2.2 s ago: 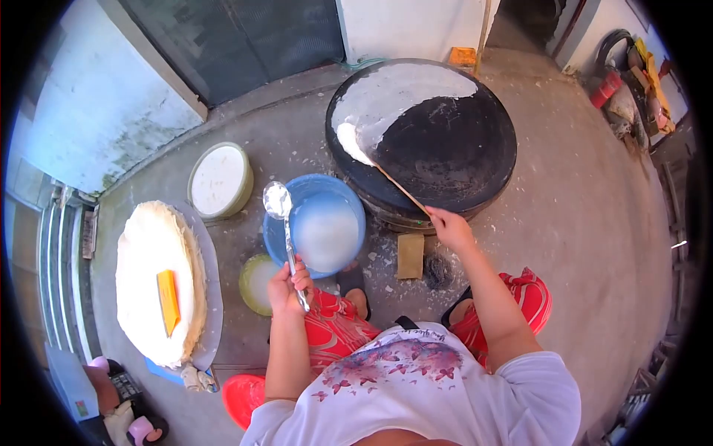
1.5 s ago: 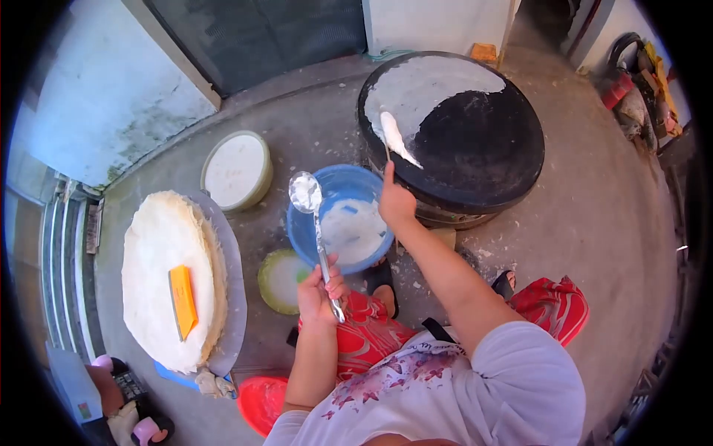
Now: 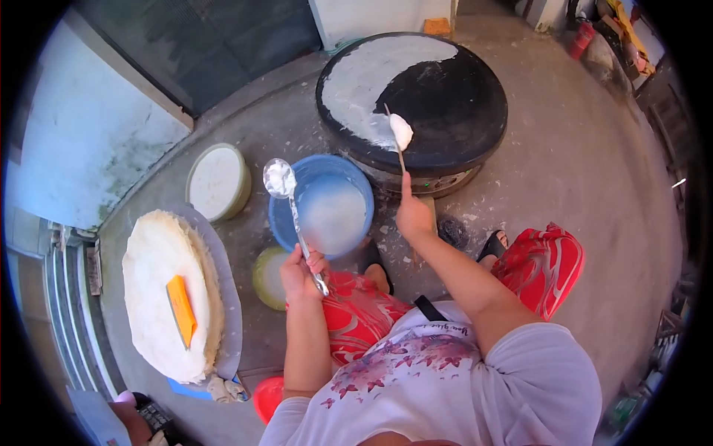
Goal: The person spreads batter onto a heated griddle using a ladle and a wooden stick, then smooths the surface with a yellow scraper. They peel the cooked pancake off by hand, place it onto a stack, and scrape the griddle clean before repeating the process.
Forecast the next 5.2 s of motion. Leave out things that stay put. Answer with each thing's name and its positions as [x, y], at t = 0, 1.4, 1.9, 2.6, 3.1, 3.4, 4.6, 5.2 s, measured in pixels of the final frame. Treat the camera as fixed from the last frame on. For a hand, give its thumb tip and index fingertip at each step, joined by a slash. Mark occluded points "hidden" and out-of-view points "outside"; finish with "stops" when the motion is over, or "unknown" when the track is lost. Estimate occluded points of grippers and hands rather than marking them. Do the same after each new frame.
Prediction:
metal ladle: [293, 212] [314, 196] [327, 189] [342, 173] [348, 168] [348, 164] [337, 170] [329, 178]
wooden spreading stick: [399, 152] [447, 157] [470, 167] [485, 89] [473, 92] [476, 63] [466, 80] [451, 80]
left hand: [297, 245]/[310, 234] [313, 228]/[329, 218] [324, 219]/[339, 208] [342, 202]/[354, 192] [347, 194]/[358, 185] [349, 191]/[359, 183] [337, 202]/[349, 193] [329, 211]/[342, 200]
right hand: [404, 208]/[411, 172] [475, 195]/[469, 174] [503, 193]/[494, 174] [512, 125]/[502, 108] [515, 111]/[502, 99] [508, 91]/[497, 78] [482, 93]/[476, 89] [470, 96]/[465, 93]

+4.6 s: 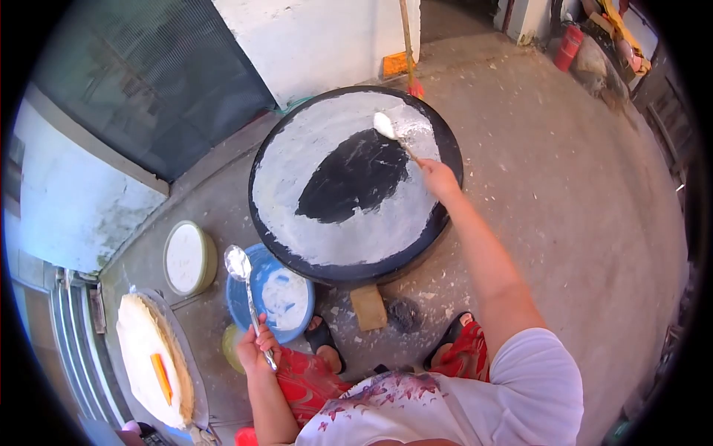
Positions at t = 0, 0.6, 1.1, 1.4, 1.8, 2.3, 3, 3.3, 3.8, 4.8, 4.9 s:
metal ladle: [248, 294] [241, 304] [238, 306] [238, 308] [237, 308] [236, 313] [238, 315] [238, 313] [243, 313] [245, 308] [248, 308]
wooden spreading stick: [409, 152] [381, 161] [377, 172] [362, 179] [364, 186] [358, 215] [366, 207] [372, 218] [406, 186] [460, 203] [444, 205]
left hand: [250, 325]/[261, 316] [244, 332]/[255, 324] [242, 335]/[253, 327] [242, 336]/[253, 328] [242, 336]/[253, 328] [242, 339]/[253, 331] [242, 340]/[253, 332] [243, 339]/[253, 332] [245, 337]/[256, 330] stops
right hand: [428, 167]/[422, 161] [406, 181]/[402, 174] [402, 195]/[400, 187] [389, 194]/[385, 187] [389, 203]/[384, 196] [384, 246]/[371, 227] [396, 251]/[388, 232] [402, 253]/[396, 235] [426, 238]/[424, 221] [469, 218]/[462, 208] [453, 220]/[448, 209]

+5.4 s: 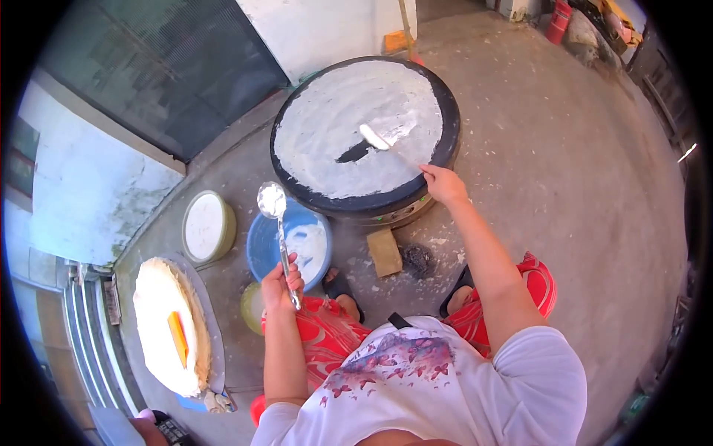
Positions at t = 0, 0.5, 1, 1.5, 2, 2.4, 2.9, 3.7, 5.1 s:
metal ladle: [281, 234] [290, 231] [303, 219] [323, 203] [263, 209] [244, 266] [280, 271] stops
wooden spreading stick: [404, 158] [398, 178] [398, 179] [363, 199] [397, 175] [347, 212] [350, 237] [371, 175] [344, 121]
left hand: [278, 262]/[292, 255] [285, 265]/[300, 260] [302, 253]/[316, 251] [328, 222]/[338, 229] [256, 242]/[270, 230] [242, 280]/[254, 279] [279, 284]/[286, 282] [268, 329]/[259, 319] [295, 325]/[273, 310]
right hand: [431, 174]/[427, 166] [423, 194]/[417, 186] [410, 207]/[407, 197] [381, 220]/[379, 208] [395, 204]/[397, 194] [370, 228]/[366, 221] [386, 267]/[379, 249] [387, 219]/[385, 196] [361, 136]/[356, 130]

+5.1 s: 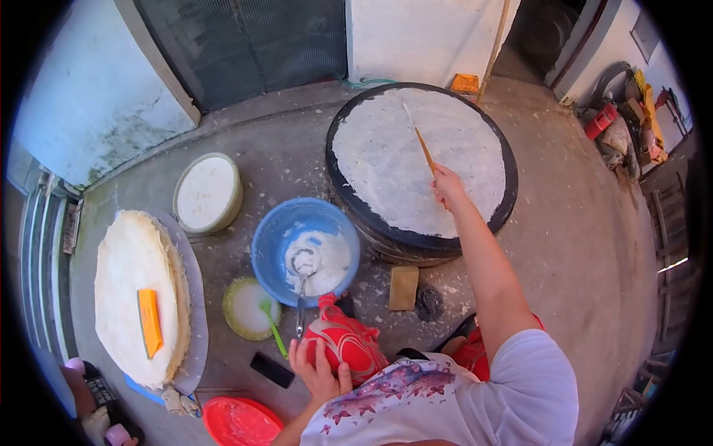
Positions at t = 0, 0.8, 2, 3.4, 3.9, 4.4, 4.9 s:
wooden spreading stick: [424, 149] [411, 155] [438, 138] [471, 188] [459, 181] [438, 249] [408, 219]
right hand: [437, 172]/[431, 164] [427, 170]/[421, 160] [450, 163]/[445, 155] [480, 223]/[475, 212] [463, 217]/[462, 209] [454, 281]/[451, 265] [430, 262]/[426, 245]

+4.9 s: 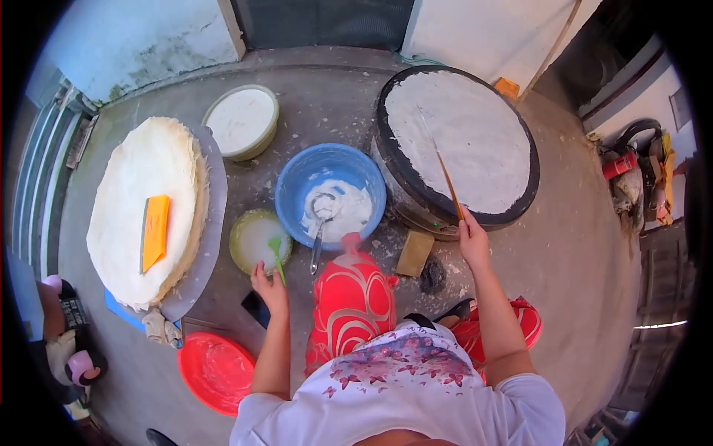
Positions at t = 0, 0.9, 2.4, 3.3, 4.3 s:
wooden spreading stick: [448, 181] [454, 186] [287, 231] [283, 232] [321, 220]
left hand: [276, 272]/[261, 261] [281, 274]/[267, 265] [273, 275]/[278, 280] stops
right hand: [459, 225]/[458, 209] [476, 233]/[474, 217] [317, 230]/[314, 226] [315, 231]/[302, 228] [359, 231]/[348, 222]

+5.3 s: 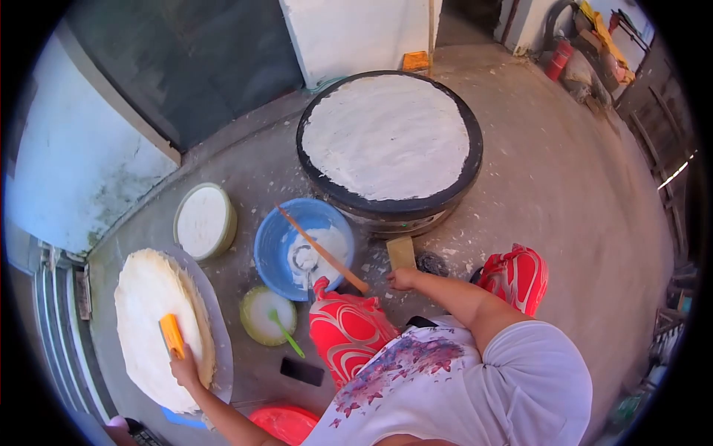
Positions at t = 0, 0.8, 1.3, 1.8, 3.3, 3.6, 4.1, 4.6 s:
yellow scraper: [173, 337] [329, 263] [481, 132] [463, 113] [430, 243] [430, 245] [426, 238] [495, 151]
left hand: [184, 346]/[171, 351] [336, 284]/[332, 264] [365, 297]/[348, 275] [372, 281]/[354, 260] [268, 300]/[269, 295] [243, 318]/[238, 306] [241, 306]/[236, 305] [319, 320]/[304, 303]
right hand: [387, 289]/[384, 279] [371, 246]/[363, 229] [485, 129]/[493, 127] [469, 107]/[478, 107] [451, 251]/[444, 227] [446, 254]/[441, 235] [439, 242]/[437, 228] [498, 148]/[505, 144]

